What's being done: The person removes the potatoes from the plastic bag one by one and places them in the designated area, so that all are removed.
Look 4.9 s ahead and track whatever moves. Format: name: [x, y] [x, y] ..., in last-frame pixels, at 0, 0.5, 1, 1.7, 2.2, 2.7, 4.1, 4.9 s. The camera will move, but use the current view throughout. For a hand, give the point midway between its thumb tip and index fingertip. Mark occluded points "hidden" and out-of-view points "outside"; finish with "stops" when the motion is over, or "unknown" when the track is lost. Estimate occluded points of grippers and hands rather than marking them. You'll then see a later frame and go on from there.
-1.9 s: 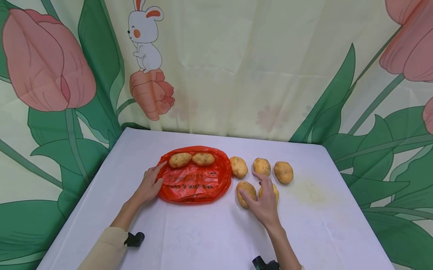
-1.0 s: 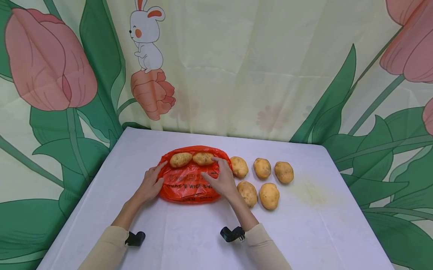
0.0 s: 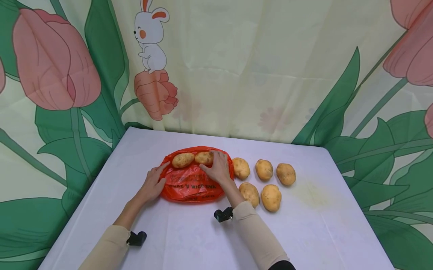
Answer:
yellow-brown potato: [205, 158] [205, 160] [205, 160] [210, 164] [222, 176] [253, 183] [295, 198] [295, 202]
right hand: [207, 158] [207, 160] [208, 161] [215, 166] [228, 180] [259, 189] [303, 202] [303, 207]

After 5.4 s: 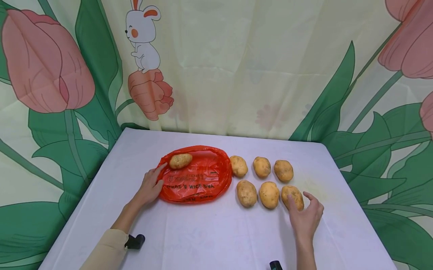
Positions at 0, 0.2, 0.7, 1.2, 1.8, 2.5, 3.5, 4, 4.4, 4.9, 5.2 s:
right hand: [301, 196] [292, 189] [249, 181] [214, 180] [197, 171] [189, 164] [185, 163] [183, 166] [183, 167] [186, 166] [190, 167]

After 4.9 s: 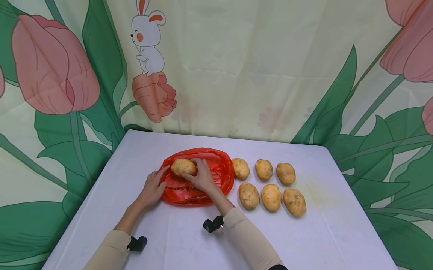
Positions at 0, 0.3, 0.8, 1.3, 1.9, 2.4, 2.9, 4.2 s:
yellow-brown potato: [184, 168] [187, 168] [191, 171] [195, 177] [202, 184] [216, 185] [234, 185] [267, 179]
right hand: [188, 168] [193, 169] [197, 173] [201, 179] [208, 186] [222, 189] [241, 189] [272, 184]

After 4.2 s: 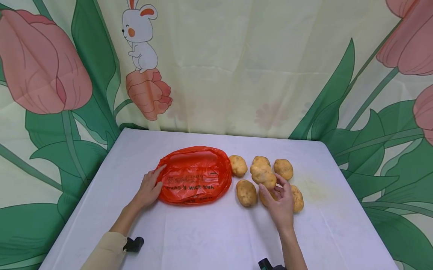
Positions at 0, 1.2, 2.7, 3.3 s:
yellow-brown potato: [264, 176] [303, 177] [315, 199] [313, 198]
right hand: [270, 181] [311, 183] [325, 203] [326, 201]

